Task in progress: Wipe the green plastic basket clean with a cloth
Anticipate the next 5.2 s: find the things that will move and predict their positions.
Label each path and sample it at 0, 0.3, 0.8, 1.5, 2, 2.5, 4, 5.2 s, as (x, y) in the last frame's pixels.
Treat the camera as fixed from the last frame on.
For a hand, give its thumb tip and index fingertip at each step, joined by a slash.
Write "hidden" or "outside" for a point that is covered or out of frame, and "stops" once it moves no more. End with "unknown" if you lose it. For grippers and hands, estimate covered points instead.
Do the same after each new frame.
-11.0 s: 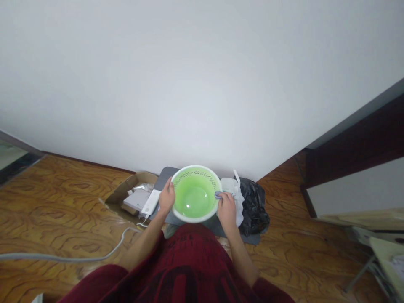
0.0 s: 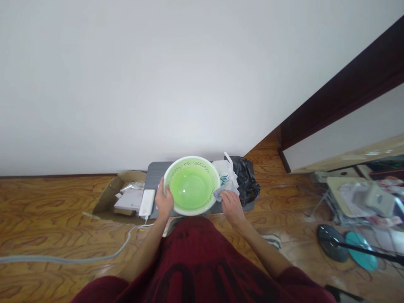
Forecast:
small gray-purple cloth: (218, 194) (214, 191) (215, 185) (210, 165) (213, 176) (187, 160) (214, 179) (213, 196)
right hand: (222, 200)/(216, 196) (219, 195)/(213, 192) (221, 189)/(215, 187) (214, 169)/(209, 167) (218, 179)/(213, 177) (192, 160)/(187, 162) (219, 182)/(213, 180) (218, 198)/(213, 196)

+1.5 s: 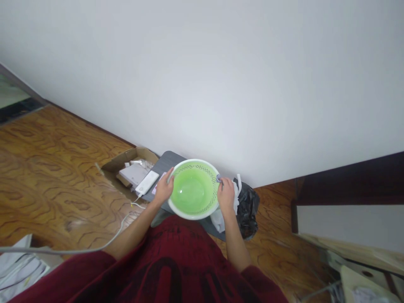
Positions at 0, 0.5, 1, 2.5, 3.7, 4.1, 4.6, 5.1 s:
small gray-purple cloth: (219, 178) (217, 191) (201, 163) (217, 193) (208, 208) (218, 193) (214, 204) (215, 203)
right hand: (222, 184)/(218, 180) (221, 195)/(217, 191) (206, 165)/(200, 165) (221, 199)/(215, 194) (213, 214)/(208, 209) (222, 199)/(218, 195) (218, 209)/(213, 205) (220, 206)/(215, 202)

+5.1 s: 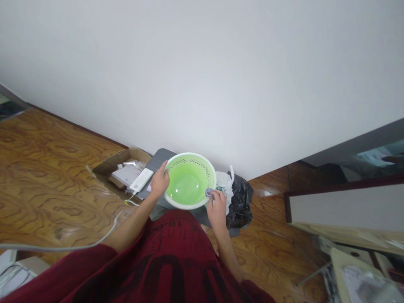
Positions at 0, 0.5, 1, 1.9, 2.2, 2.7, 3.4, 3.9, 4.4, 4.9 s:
small gray-purple cloth: (209, 193) (212, 180) (184, 155) (212, 182) (204, 197) (207, 191) (204, 195) (193, 203) (192, 203) (202, 198)
right hand: (213, 196)/(209, 193) (216, 184)/(211, 181) (189, 157)/(183, 157) (216, 186)/(211, 183) (209, 202)/(204, 198) (212, 195)/(206, 192) (207, 201)/(203, 196) (195, 209)/(193, 204) (194, 208)/(192, 204) (201, 205)/(200, 199)

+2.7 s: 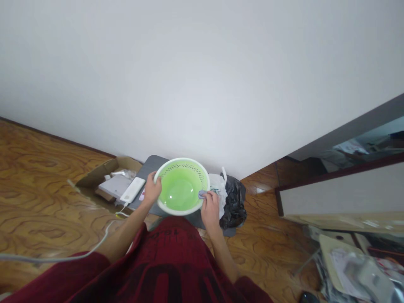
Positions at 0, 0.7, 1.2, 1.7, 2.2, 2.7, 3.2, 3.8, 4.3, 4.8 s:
small gray-purple cloth: (202, 194) (199, 199) (189, 208) (188, 208) (197, 202) (159, 199) (163, 209) (185, 218) (196, 204) (206, 189)
left hand: (160, 176)/(157, 172) (162, 178)/(159, 169) (162, 176)/(161, 170) (161, 177)/(160, 171) (160, 177)/(162, 173) (158, 176)/(161, 175) (161, 176)/(162, 182) (158, 179)/(158, 181) (164, 201)/(152, 184) (163, 200)/(153, 183)
right hand: (207, 199)/(201, 196) (202, 204)/(198, 200) (191, 214)/(189, 209) (190, 214)/(187, 209) (197, 209)/(195, 204) (163, 207)/(157, 203) (170, 214)/(161, 210) (190, 226)/(183, 220) (196, 211)/(194, 207) (208, 194)/(205, 190)

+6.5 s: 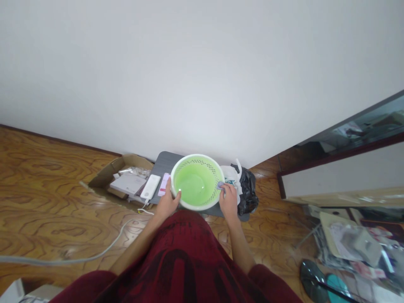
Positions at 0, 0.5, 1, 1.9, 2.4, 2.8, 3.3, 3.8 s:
small gray-purple cloth: (220, 185) (211, 196) (213, 189) (217, 192) (219, 188) (214, 199) (221, 184) (217, 196)
left hand: (180, 191)/(168, 178) (172, 184)/(164, 174) (174, 184)/(162, 175) (178, 187)/(167, 175) (178, 184)/(169, 173) stops
right hand: (224, 190)/(219, 187) (215, 201)/(211, 197) (216, 194)/(212, 191) (219, 197)/(216, 193) (221, 194)/(218, 190) (217, 204)/(214, 201) (224, 189)/(219, 186) (220, 202)/(217, 198)

